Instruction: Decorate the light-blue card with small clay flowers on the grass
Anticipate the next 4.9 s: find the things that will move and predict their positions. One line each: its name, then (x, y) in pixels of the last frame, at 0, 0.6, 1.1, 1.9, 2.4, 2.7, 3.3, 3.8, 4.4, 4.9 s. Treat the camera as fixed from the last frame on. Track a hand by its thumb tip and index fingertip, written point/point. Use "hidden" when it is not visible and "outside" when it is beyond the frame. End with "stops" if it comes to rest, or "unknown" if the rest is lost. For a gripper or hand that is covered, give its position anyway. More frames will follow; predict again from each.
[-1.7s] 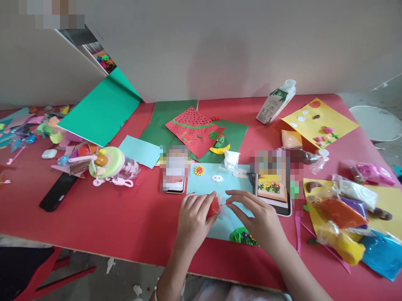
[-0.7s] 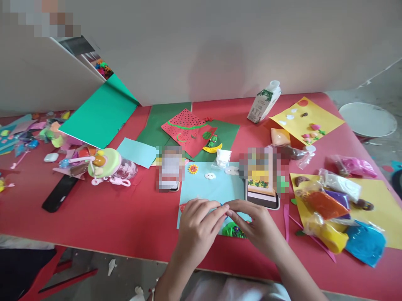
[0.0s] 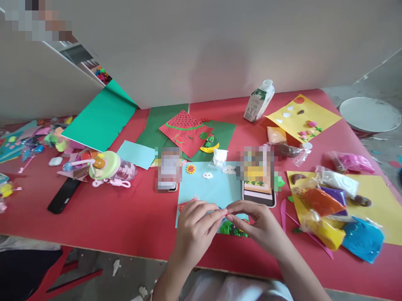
bag of red clay: (182, 207) hidden hidden hidden (171, 246) (176, 224) stops
small piece of red clay: (226, 212) (238, 208) (231, 214) hidden hidden (197, 230) (231, 223) (242, 224) (254, 228) (267, 233)
left hand: (219, 212)/(229, 211) (214, 207)/(221, 209) (198, 202)/(202, 204) (176, 214)/(178, 217) (171, 229)/(172, 232) (180, 218)/(177, 225) (225, 222)/(232, 224) (235, 221)/(242, 220) (247, 224)/(254, 226) (267, 235)/(277, 233)
right hand: (226, 214)/(224, 218) (240, 209)/(236, 212) (234, 217)/(230, 219) (182, 262)/(180, 257) (182, 252)/(180, 249) (199, 231)/(196, 234) (234, 223)/(222, 224) (245, 227)/(233, 222) (264, 228)/(253, 228) (268, 231)/(255, 236)

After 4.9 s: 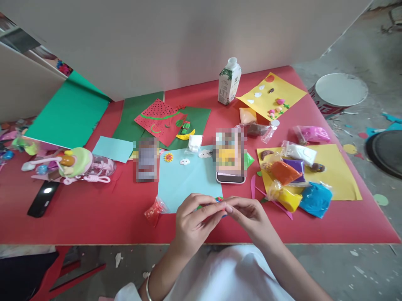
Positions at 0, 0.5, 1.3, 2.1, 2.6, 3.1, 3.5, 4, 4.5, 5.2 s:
left hand: (222, 208)/(228, 205) (218, 205)/(223, 205) (214, 207)/(219, 207) (217, 209)/(220, 208) (217, 209)/(221, 208) (221, 213)/(224, 212) (220, 212)/(224, 212) (215, 208)/(218, 204) (157, 174)/(151, 164) (154, 176)/(145, 163)
right hand: (223, 205)/(216, 211) (224, 207)/(218, 205) (225, 211)/(220, 206) (223, 209)/(222, 208) (224, 209)/(222, 209) (225, 208)/(224, 214) (223, 210)/(223, 214) (226, 201)/(226, 205) (224, 196)/(225, 199) (225, 195)/(224, 197)

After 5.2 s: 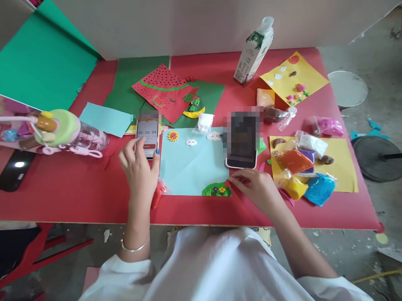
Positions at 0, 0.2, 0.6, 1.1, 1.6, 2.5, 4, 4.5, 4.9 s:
left hand: (155, 153)/(145, 137) (180, 171)/(189, 159) (215, 189)/(228, 181) (214, 189)/(226, 180) (217, 190)/(230, 182) (215, 189)/(229, 181) (212, 188)/(226, 182) stops
right hand: (231, 179)/(230, 181) (234, 181)/(230, 182) (237, 184)/(230, 182) (239, 186)/(230, 183) (240, 187)/(232, 184) (245, 190)/(232, 183) (241, 191)/(230, 183) stops

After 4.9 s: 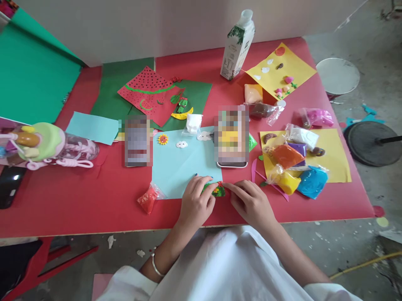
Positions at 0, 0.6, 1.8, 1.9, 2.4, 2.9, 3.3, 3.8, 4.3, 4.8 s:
bag of yellow clay: (286, 181) (286, 181) (286, 181) (286, 181) (286, 181) (284, 178) (275, 187) (268, 194) (259, 203) (254, 216)
left hand: (207, 190)/(219, 185) (209, 192)/(223, 182) (209, 193)/(222, 187) (209, 193)/(222, 186) (211, 192)/(225, 186) (210, 192)/(224, 186) (248, 189)/(264, 187) (250, 190)/(260, 189) (242, 199)/(250, 202) (241, 211)/(247, 215)
right hand: (234, 192)/(223, 184) (236, 193)/(225, 184) (235, 196)/(222, 183) (238, 198)/(224, 185) (261, 201)/(251, 193) (275, 185)/(288, 169) (276, 190)/(282, 175) (272, 195)/(274, 186) (264, 206)/(259, 199) (260, 218)/(255, 213)

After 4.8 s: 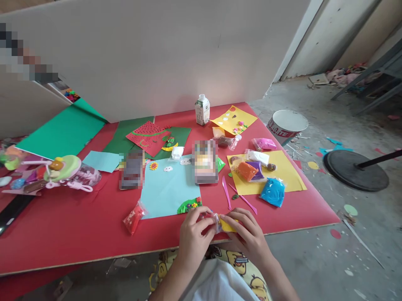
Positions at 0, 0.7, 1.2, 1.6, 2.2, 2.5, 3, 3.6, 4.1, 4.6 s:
bag of yellow clay: (225, 224) (237, 206) (235, 205) (233, 208) (237, 212) (237, 210) (236, 212) (234, 213) (234, 209) (232, 205)
tiny piece of yellow clay: hidden (196, 200) (199, 198) (215, 202) hidden hidden hidden hidden (211, 200) (173, 182)
left hand: (213, 219)/(219, 223) (193, 203)/(197, 203) (194, 200)/(201, 199) (210, 203)/(216, 203) (232, 207)/(234, 207) (226, 206)/(229, 205) (223, 207)/(229, 212) (224, 209)/(226, 213) (205, 202)/(212, 202) (170, 182)/(173, 184)
right hand: (230, 226)/(220, 215) (242, 210)/(239, 199) (240, 210)/(238, 198) (239, 212)/(236, 200) (240, 215)/(236, 203) (242, 213)/(238, 202) (242, 214)/(236, 204) (241, 214)/(233, 204) (240, 213)/(235, 201) (236, 209)/(231, 197)

